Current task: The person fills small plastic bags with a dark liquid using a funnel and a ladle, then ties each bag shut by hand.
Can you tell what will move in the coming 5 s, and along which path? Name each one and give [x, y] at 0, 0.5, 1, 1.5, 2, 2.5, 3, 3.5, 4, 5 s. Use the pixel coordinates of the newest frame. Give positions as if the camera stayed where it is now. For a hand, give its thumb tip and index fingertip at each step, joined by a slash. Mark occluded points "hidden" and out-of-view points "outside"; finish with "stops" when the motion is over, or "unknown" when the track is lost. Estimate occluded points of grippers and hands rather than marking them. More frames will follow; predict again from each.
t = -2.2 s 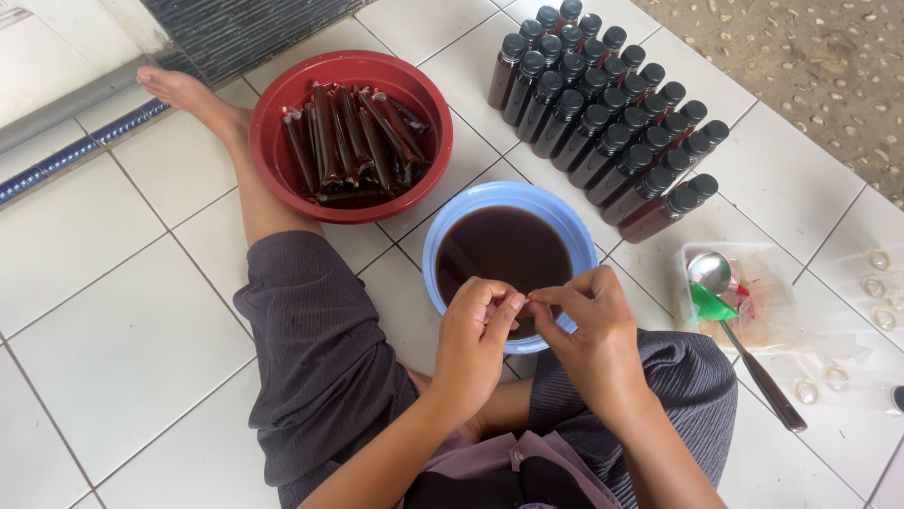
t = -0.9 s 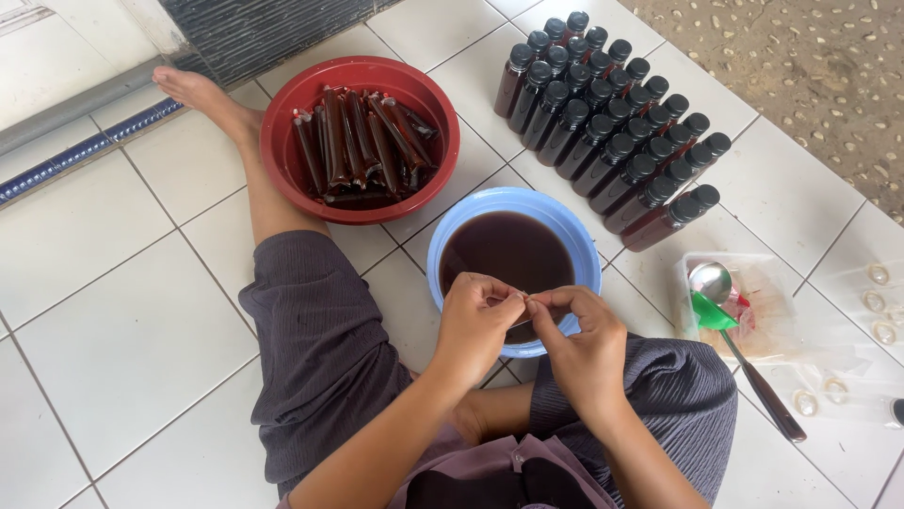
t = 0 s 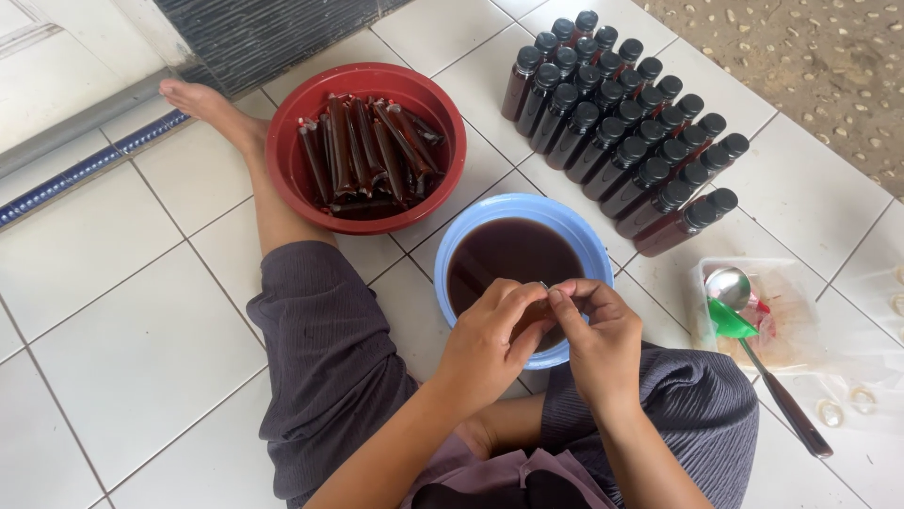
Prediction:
slim plastic bag of dark liquid: [537, 314] [509, 349] [512, 336] [504, 306] [476, 346] [492, 350] [486, 312] [384, 146] [388, 156] hidden
left hand: [542, 321]/[544, 292] [539, 303]/[533, 276] [542, 294]/[538, 267] [518, 306]/[527, 285] [519, 317]/[526, 297] [524, 315]/[528, 287] [476, 246]/[456, 249] [412, 179]/[399, 170] [408, 191]/[404, 180] [562, 309]/[569, 298]
right hand: [555, 294]/[556, 293] [542, 280]/[543, 281] [540, 271]/[539, 273] [535, 285]/[535, 286] [531, 291]/[536, 291] [533, 285]/[535, 289] [542, 272]/[542, 252] [576, 304]/[573, 298] [590, 320]/[586, 317] [784, 297]/[781, 285]

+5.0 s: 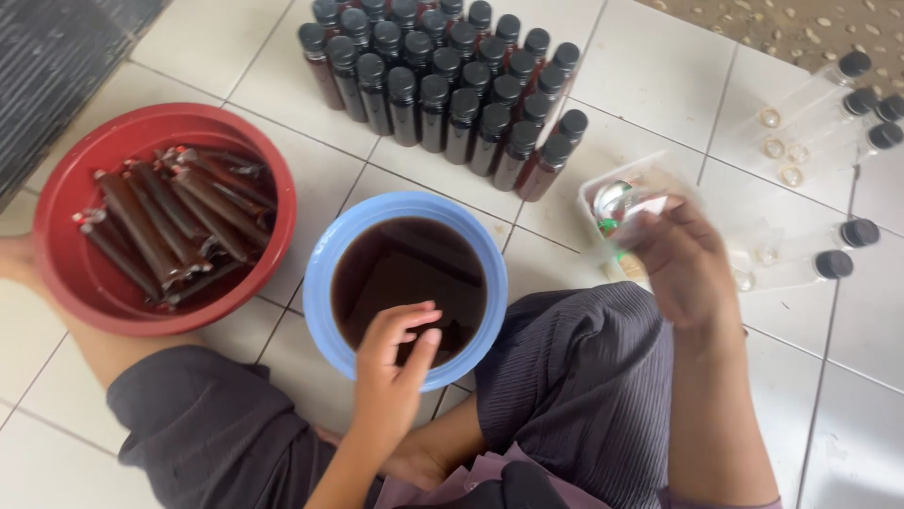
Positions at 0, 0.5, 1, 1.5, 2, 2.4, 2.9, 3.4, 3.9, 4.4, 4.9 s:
green plastic funnel: [607, 226] [607, 226] [607, 226] [625, 236] [506, 266] [454, 295] [421, 321] [355, 303] [348, 303] [358, 307] [345, 313]
metal ladle with brown handle: [613, 201] [613, 201] [613, 201] [613, 201] [613, 201] [613, 201] [613, 201] [670, 267] [679, 236] [532, 282] [485, 339]
slim clear plastic bag: [638, 219] [449, 317] [388, 340] [415, 331] [421, 336] [412, 341] [416, 367] [371, 369] [366, 369] [373, 373] [362, 378]
left hand: [432, 333]/[437, 317] [394, 342]/[426, 322] [365, 313]/[372, 299] [408, 340]/[407, 333] [421, 343]/[408, 337] [422, 349]/[405, 342] [421, 349]/[408, 334] [371, 343]/[362, 326] [364, 344]/[352, 314] [372, 349]/[357, 343] [360, 354]/[347, 345]
right hand: [646, 221]/[639, 209] [455, 324]/[453, 290] [418, 406]/[395, 380] [632, 255]/[638, 228] [540, 293]/[537, 288] [487, 329]/[487, 319] [442, 366]/[438, 342] [696, 325]/[723, 296] [731, 230]/[722, 235] [584, 326]/[578, 316] [543, 351]/[531, 346]

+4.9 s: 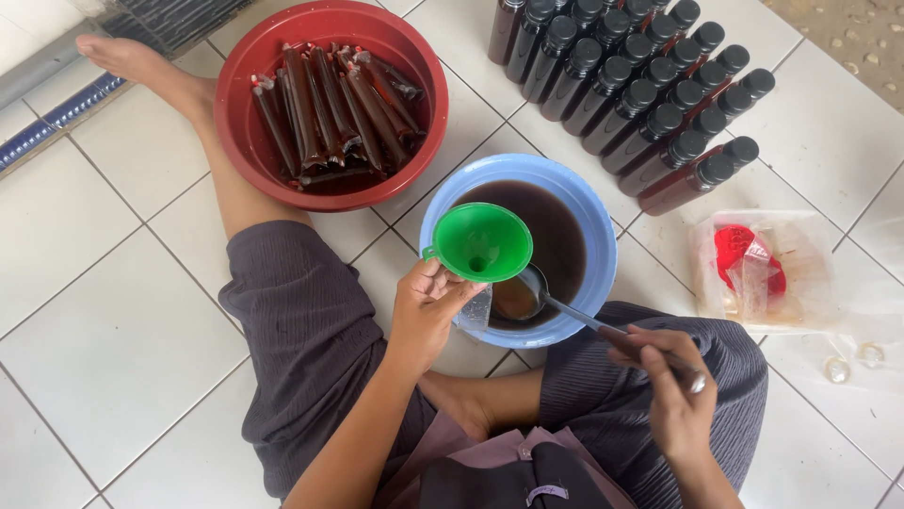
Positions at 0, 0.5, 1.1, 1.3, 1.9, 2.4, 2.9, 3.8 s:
green plastic funnel: [482, 243] [495, 252] [533, 234] [538, 225] [544, 174] [542, 122] [532, 141] [531, 170]
metal ladle with brown handle: [586, 320] [649, 278] [715, 242] [707, 251] [715, 263] [626, 281] [667, 247] [658, 257]
slim clear plastic bag: [475, 307] [478, 311] [500, 301] [500, 292] [500, 234] [504, 214] [481, 218] [481, 222]
left hand: [480, 284]/[471, 272] [490, 288]/[484, 267] [524, 264]/[511, 254] [523, 251]/[508, 234] [515, 205]/[504, 196] [518, 171]/[511, 151] [506, 187]/[497, 161] [499, 209]/[484, 179]
right hand: [648, 350]/[633, 342] [766, 303]/[739, 310] outside/[859, 279] outside/[848, 303] [851, 469]/[812, 401] [645, 437]/[688, 400] [683, 325]/[680, 311] [766, 271]/[722, 272]

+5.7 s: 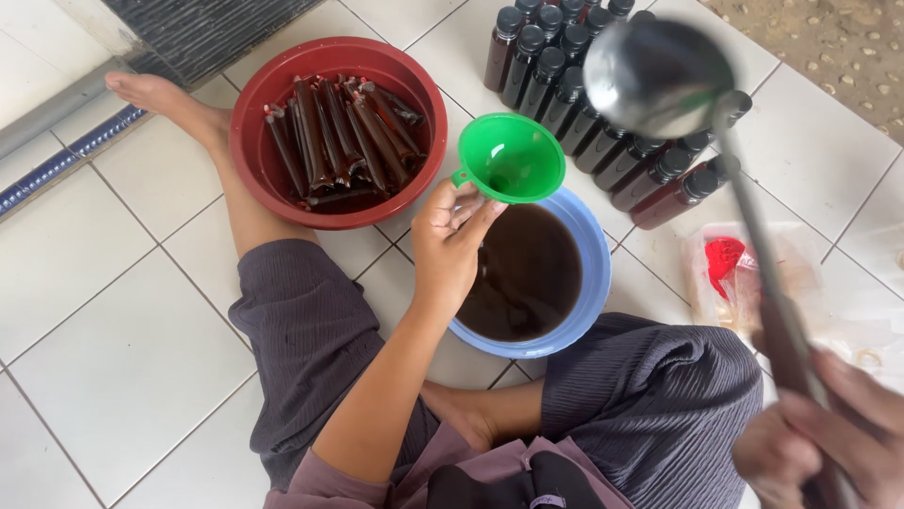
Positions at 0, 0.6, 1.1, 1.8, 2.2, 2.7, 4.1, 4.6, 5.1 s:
green plastic funnel: [510, 158] [517, 171] [520, 174] [510, 174] [498, 176] [497, 191] [544, 196] [537, 190] [535, 182]
metal ladle with brown handle: [756, 240] [574, 271] [584, 324] [522, 303] [558, 281] [642, 263] [757, 201] [756, 197] [787, 180]
slim clear plastic bag: hidden [484, 249] [486, 250] [477, 256] hidden hidden [506, 261] [504, 255] [491, 258]
left hand: [500, 202]/[491, 192] [501, 216]/[487, 201] [500, 219]/[482, 212] [495, 218]/[477, 205] [485, 218]/[468, 206] [481, 232]/[462, 223] [533, 215]/[521, 205] [527, 205]/[520, 198] [510, 222]/[495, 215]
right hand: [802, 392]/[798, 367] [593, 331]/[570, 313] [581, 378]/[583, 366] [562, 304]/[553, 305] [608, 287]/[596, 290] [757, 262]/[716, 270] outside outside outside

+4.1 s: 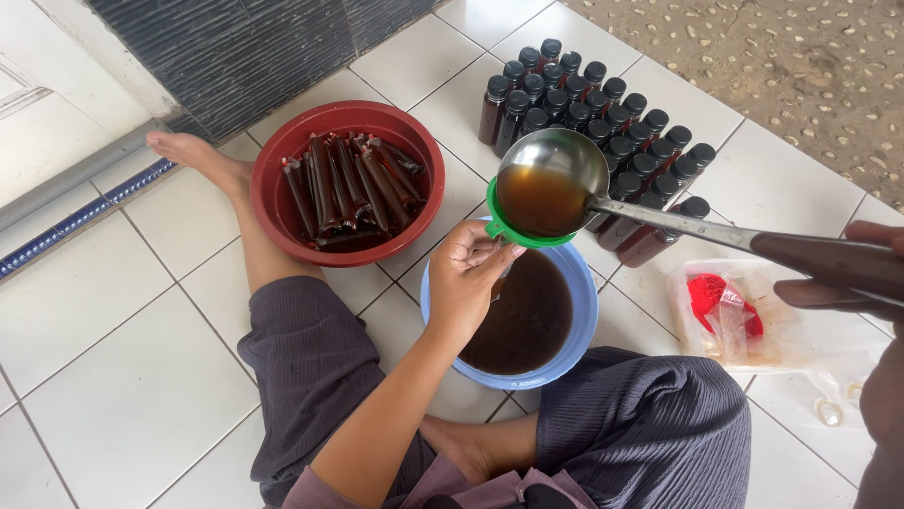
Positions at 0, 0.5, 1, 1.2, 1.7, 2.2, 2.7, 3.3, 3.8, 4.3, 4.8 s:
green plastic funnel: [523, 226] [516, 222] [514, 217] [508, 226] [501, 235] [507, 237] [522, 246] [568, 246] [602, 282] [723, 307] [717, 306]
metal ladle with brown handle: [706, 230] [704, 227] [729, 213] [682, 246] [585, 296] [581, 316] [504, 325] stops
slim clear plastic bag: [496, 287] [493, 281] [483, 285] [476, 288] [475, 295] [481, 295] [493, 303] [492, 284] [503, 278] [502, 278] [511, 274]
left hand: [518, 246]/[508, 237] [513, 237]/[507, 231] [498, 253]/[485, 247] [489, 264]/[473, 251] [494, 271]/[474, 258] [500, 270]/[482, 258] [506, 282]/[491, 270] [494, 269]/[494, 264] [502, 269]/[504, 266] [505, 254]/[509, 247] [523, 253]/[522, 244]
right hand: outside/[848, 241] outside/[866, 256] outside/[857, 209] [846, 247]/[768, 260] [621, 312]/[615, 305] [620, 319]/[640, 317] [560, 297]/[585, 243] [582, 268]/[592, 263] [603, 309]/[607, 301] [732, 306]/[747, 315] [525, 263]/[526, 243]

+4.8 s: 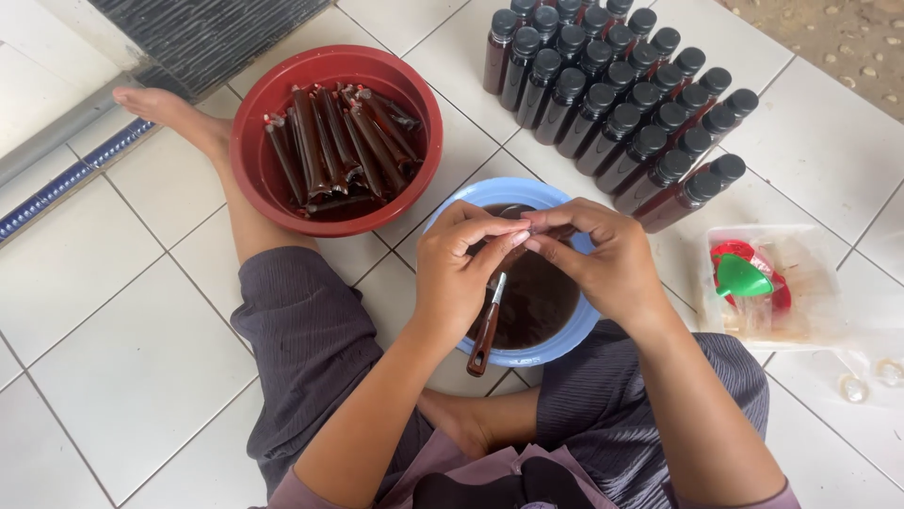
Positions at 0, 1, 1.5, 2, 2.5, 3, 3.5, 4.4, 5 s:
slim clear plastic bag: [510, 254] [553, 251] [526, 335] [520, 319] [511, 288] [518, 292] [530, 308] [552, 338] [492, 366]
small red rubber band: hidden hidden hidden hidden hidden hidden hidden [650, 246] [530, 282]
left hand: [524, 231]/[523, 220] [562, 241]/[562, 248] [527, 236]/[527, 235] [493, 222]/[500, 234] [489, 223]/[491, 225] [494, 229]/[502, 231] [506, 240]/[514, 243] [558, 263]/[568, 267] [521, 293]/[528, 300]
right hand: [527, 241]/[529, 218] [556, 259]/[568, 219] [537, 325]/[503, 330] [542, 318]/[512, 313] [517, 345]/[543, 325] [767, 284]/[764, 276] [777, 310]/[786, 309] [673, 251]/[673, 238] [538, 279]/[531, 271]

